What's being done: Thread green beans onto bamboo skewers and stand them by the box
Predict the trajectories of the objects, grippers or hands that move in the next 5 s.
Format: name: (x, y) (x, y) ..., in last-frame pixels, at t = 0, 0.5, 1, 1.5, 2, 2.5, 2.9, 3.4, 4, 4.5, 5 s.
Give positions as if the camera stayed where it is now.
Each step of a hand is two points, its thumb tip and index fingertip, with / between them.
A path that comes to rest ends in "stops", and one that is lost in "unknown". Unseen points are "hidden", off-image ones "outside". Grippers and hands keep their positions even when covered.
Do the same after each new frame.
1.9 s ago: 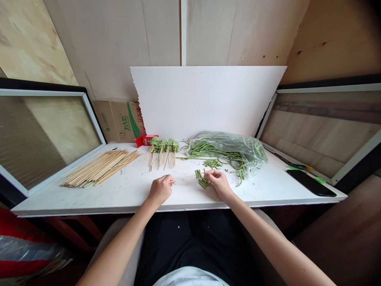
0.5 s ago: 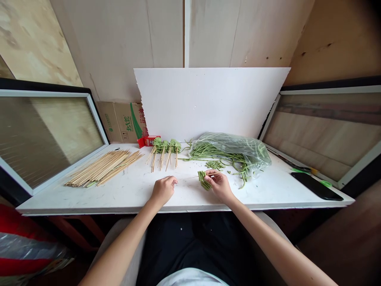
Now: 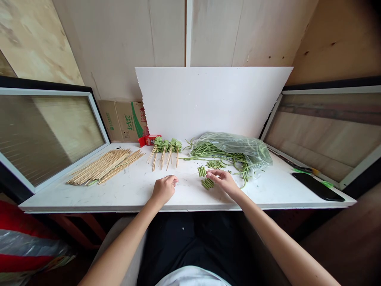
short green bean piece: hidden hidden (211, 180) (213, 173) (219, 169) (219, 170) (218, 170) (217, 171) (220, 169) (218, 169) (217, 170)
right hand: (208, 174)/(207, 176) (205, 176)/(205, 181) (210, 179)/(210, 180) (213, 175)/(211, 172) (222, 168)/(219, 171) (220, 169)/(218, 170) (221, 169)/(218, 171) (219, 170)/(216, 171) (221, 167)/(218, 169) (219, 168)/(217, 170) (218, 169)/(215, 171)

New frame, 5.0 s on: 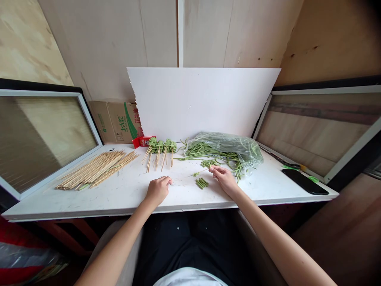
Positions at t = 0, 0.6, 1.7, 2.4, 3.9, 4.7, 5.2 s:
short green bean piece: (210, 169) (212, 168) (210, 169) (210, 168) (201, 171) stops
short green bean piece: hidden hidden hidden hidden hidden (202, 181) (211, 168)
left hand: (165, 184)/(172, 184) (174, 182)/(174, 183) (166, 183)/(171, 184) (171, 181)/(173, 183) stops
right hand: (211, 169)/(209, 170) (212, 166)/(211, 169) (211, 169)/(210, 170) (211, 167)/(210, 169) (204, 171)/(202, 173) (201, 180)/(203, 184) (211, 169)/(211, 172)

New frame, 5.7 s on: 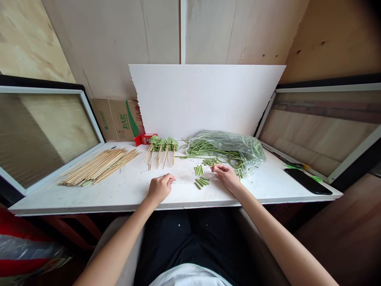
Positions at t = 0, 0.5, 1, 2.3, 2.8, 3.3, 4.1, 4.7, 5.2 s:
short green bean piece: (213, 168) (214, 168) (213, 168) (211, 167) (210, 167) (213, 167) (205, 170) (205, 170) (200, 163)
right hand: (214, 168)/(214, 169) (214, 168)/(214, 169) (214, 167)/(213, 168) (213, 166)/(210, 168) (213, 165)/(210, 166) (214, 163)/(213, 167) (205, 170)/(205, 171) (205, 169)/(205, 172) (206, 179)/(206, 177)

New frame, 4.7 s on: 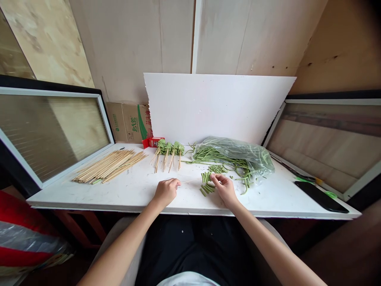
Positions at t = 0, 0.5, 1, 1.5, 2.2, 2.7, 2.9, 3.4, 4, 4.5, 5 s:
short green bean piece: (211, 176) (206, 169) (207, 170) (208, 172) (208, 174) (208, 175) (208, 174) (208, 175) (209, 175) hidden hidden
short green bean piece: hidden (212, 185) (217, 175) stops
left hand: (172, 186)/(180, 186) (172, 184)/(177, 183) (172, 183)/(177, 183) (173, 184)/(178, 184) (172, 184)/(178, 184) (171, 186)/(178, 185) (172, 185)/(178, 185) (171, 185)/(178, 185) (171, 186)/(177, 185) (180, 183)/(179, 185) (171, 185)/(178, 185)
right hand: (211, 175)/(210, 179) (211, 186)/(212, 184) (218, 176)/(217, 173) (222, 172)/(218, 173) (222, 173)/(218, 175) stops

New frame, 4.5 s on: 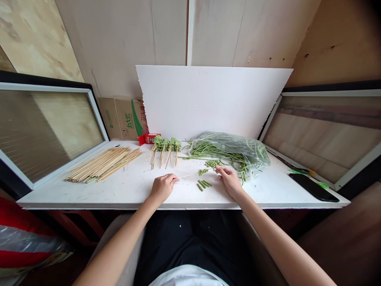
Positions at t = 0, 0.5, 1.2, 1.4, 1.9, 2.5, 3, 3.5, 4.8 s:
short green bean piece: (217, 168) (214, 170) (215, 168) (214, 168) (213, 169) (215, 168) (213, 169) (212, 169) (204, 166)
left hand: (177, 179)/(176, 181) (169, 182)/(175, 181) (175, 179)/(176, 181) (170, 180)/(176, 181) (168, 181)/(173, 181) (177, 179)/(176, 181) (168, 182)/(174, 182) stops

